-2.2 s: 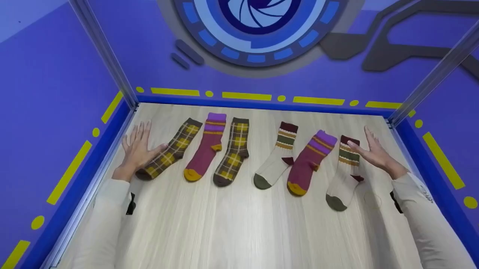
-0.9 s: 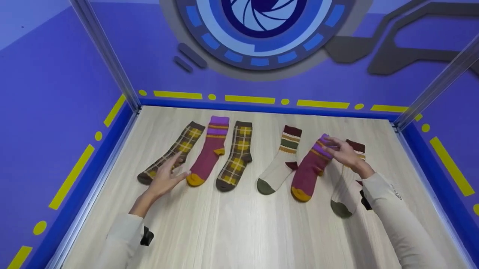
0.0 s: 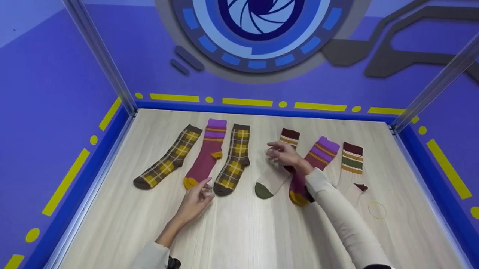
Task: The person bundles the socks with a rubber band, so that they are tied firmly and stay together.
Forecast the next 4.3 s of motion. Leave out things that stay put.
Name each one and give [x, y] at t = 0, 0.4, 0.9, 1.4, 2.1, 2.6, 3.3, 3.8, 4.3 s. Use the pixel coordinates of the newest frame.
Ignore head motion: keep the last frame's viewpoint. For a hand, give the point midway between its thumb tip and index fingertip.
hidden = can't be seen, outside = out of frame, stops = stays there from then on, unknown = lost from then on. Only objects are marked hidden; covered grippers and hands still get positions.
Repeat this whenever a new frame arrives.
brown and yellow plaid sock: [237, 159] [237, 159] [235, 161] [236, 173] [236, 180] [233, 183] [232, 188] [233, 187] [237, 194]
left hand: [215, 188] [215, 188] [220, 187] [215, 196] [212, 203] [210, 207] [202, 206] [197, 196] [199, 192]
right hand: [271, 151] [250, 153] [245, 158] [250, 169] [258, 153] [253, 154] [259, 153] [270, 162] [284, 176]

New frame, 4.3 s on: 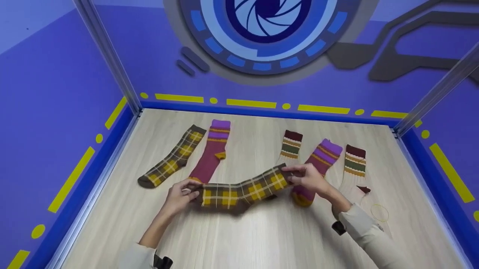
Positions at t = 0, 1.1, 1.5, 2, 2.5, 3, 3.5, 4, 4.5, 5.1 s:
brown and yellow plaid sock: [241, 194] [258, 228] [259, 227] [262, 227] [254, 225] stops
left hand: [203, 192] [219, 210] [219, 209] [220, 206] [204, 201] [187, 201] [174, 198] [162, 193] [158, 189] [155, 191]
right hand: [288, 177] [308, 220] [310, 222] [312, 214] [293, 195] [272, 178] [255, 165] [227, 159] [201, 160] [186, 165]

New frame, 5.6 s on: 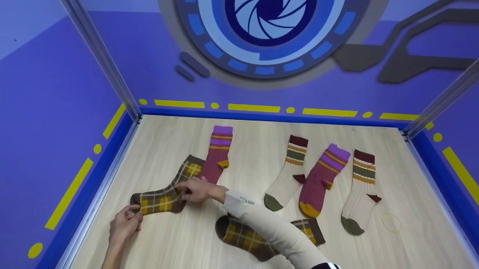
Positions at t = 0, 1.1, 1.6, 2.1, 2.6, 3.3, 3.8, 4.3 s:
brown and yellow plaid sock: [173, 196] [173, 197] [173, 198] [172, 204] [177, 196] [196, 186] [220, 188] [238, 193]
left hand: [145, 212] [139, 206] [142, 209] [138, 203] [135, 201] [150, 195] [173, 193] [194, 197]
right hand: [182, 193] [202, 170] [203, 177] [196, 174] [209, 164] [239, 162] [265, 167] [288, 173]

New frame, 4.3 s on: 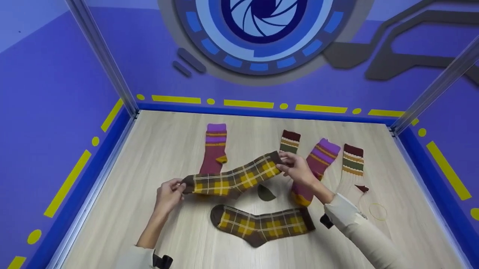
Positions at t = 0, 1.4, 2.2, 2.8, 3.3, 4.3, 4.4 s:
brown and yellow plaid sock: [232, 182] [261, 224] [262, 227] [262, 223] stops
cream sock with green and orange stripes: [288, 146] [288, 146] [288, 146] [288, 146] [288, 146] [266, 179] [264, 180]
left hand: [190, 186] [220, 211] [217, 209] [217, 203] [255, 198] [235, 198] [233, 197]
right hand: [280, 164] [310, 217] [313, 214] [323, 195] [312, 163] [281, 178] [280, 181]

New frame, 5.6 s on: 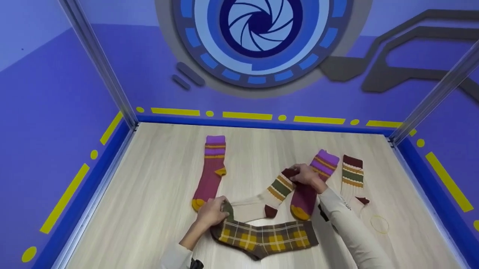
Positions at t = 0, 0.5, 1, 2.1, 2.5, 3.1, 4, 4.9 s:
cream sock with green and orange stripes: [263, 203] [260, 203] [257, 199] [261, 232] [261, 240] stops
left hand: [231, 211] [227, 207] [222, 194] [219, 217] [220, 226] [217, 226] [248, 215] [345, 253]
right hand: [292, 176] [289, 179] [297, 183] [312, 227] [313, 234] [313, 234] [333, 205] [356, 190]

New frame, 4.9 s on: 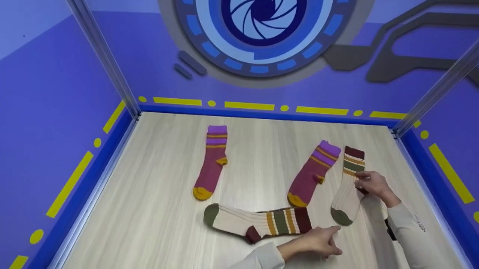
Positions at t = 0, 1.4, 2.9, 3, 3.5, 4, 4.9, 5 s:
cream sock with green and orange stripes: [350, 187] [348, 198] [348, 206] [347, 203] [330, 190] [303, 200] [258, 224] [258, 223]
right hand: [357, 181] [357, 172] [362, 174] [364, 171] [364, 167] [348, 182] [303, 217] [302, 218]

